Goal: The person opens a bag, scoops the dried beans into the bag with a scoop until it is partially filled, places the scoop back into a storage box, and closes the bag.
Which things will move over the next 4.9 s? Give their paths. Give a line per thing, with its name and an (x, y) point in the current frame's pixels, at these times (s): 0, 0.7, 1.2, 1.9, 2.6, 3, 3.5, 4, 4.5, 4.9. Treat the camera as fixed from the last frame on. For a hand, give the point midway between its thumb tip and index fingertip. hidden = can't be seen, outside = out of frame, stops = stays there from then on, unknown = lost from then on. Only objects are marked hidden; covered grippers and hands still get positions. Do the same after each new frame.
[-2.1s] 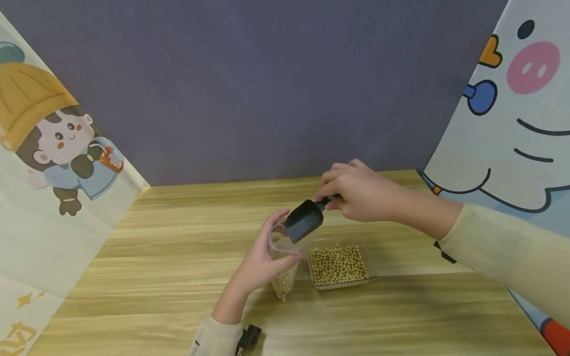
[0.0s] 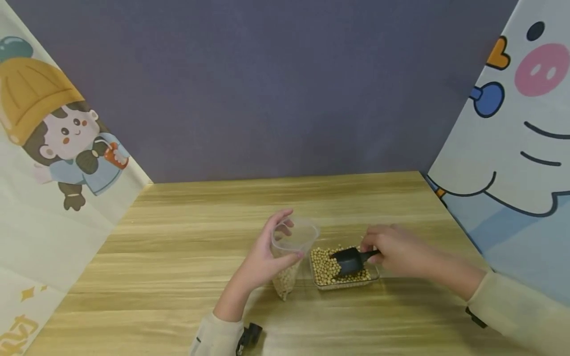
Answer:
black plastic scoop: (353, 260) (341, 260) (338, 262) (336, 264) (336, 265) (337, 265) (354, 235) (332, 211) (318, 212) (351, 222)
right hand: (369, 260) (356, 262) (356, 263) (358, 265) (356, 266) (358, 266) (374, 237) (351, 208) (338, 204) (367, 215)

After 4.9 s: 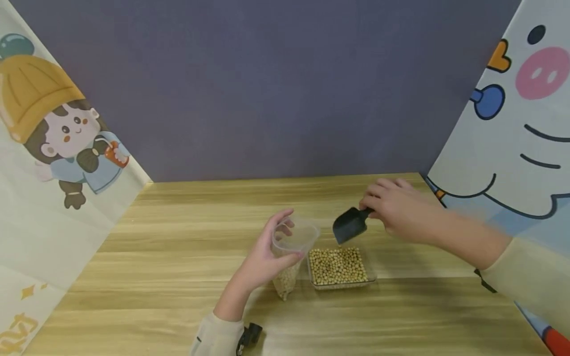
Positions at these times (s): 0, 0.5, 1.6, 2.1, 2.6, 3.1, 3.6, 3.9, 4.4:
black plastic scoop: (353, 222) (351, 249) (340, 258) (358, 223) (325, 214) (322, 215) (345, 248) (334, 261) (335, 266)
left hand: (300, 234) (300, 234) (301, 234) (301, 234) (301, 234) (301, 233) (290, 233) (287, 234) (285, 235)
right hand: (368, 215) (372, 247) (357, 258) (376, 225) (344, 208) (342, 203) (362, 245) (351, 258) (350, 262)

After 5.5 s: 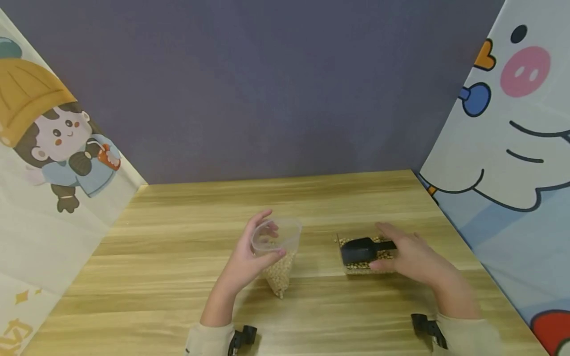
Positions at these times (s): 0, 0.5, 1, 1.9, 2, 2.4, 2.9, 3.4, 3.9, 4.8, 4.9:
clear plastic zip bag: (278, 256) (278, 256) (278, 256) (279, 257) (282, 257) (296, 252) (306, 255) (313, 253) (309, 257) (307, 260) (306, 261)
black plastic scoop: (365, 249) (395, 243) (403, 245) stops
clear box of dried beans: (368, 255) (398, 248) (406, 251) stops
left hand: (280, 233) (280, 232) (280, 233) (282, 233) (285, 232) (299, 229) (285, 246) (297, 244) (283, 242) (280, 247) (280, 247)
right hand: (375, 245) (404, 236) (342, 236) (344, 256) (333, 247) (300, 252) (330, 239) (337, 236) (339, 237) (338, 241) (338, 242)

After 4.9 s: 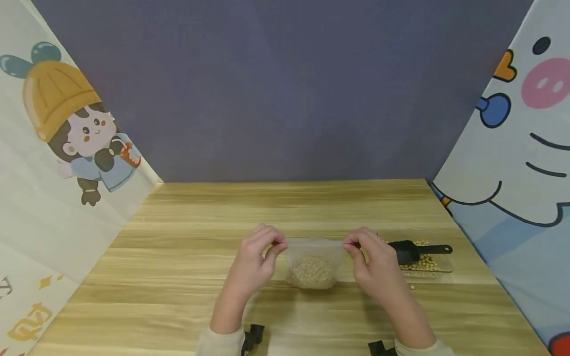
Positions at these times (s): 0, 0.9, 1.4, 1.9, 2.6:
left hand: (289, 248) (300, 253) (305, 255) (313, 257) (303, 258)
right hand: (346, 247) (337, 253) (332, 257) (320, 258) (330, 259)

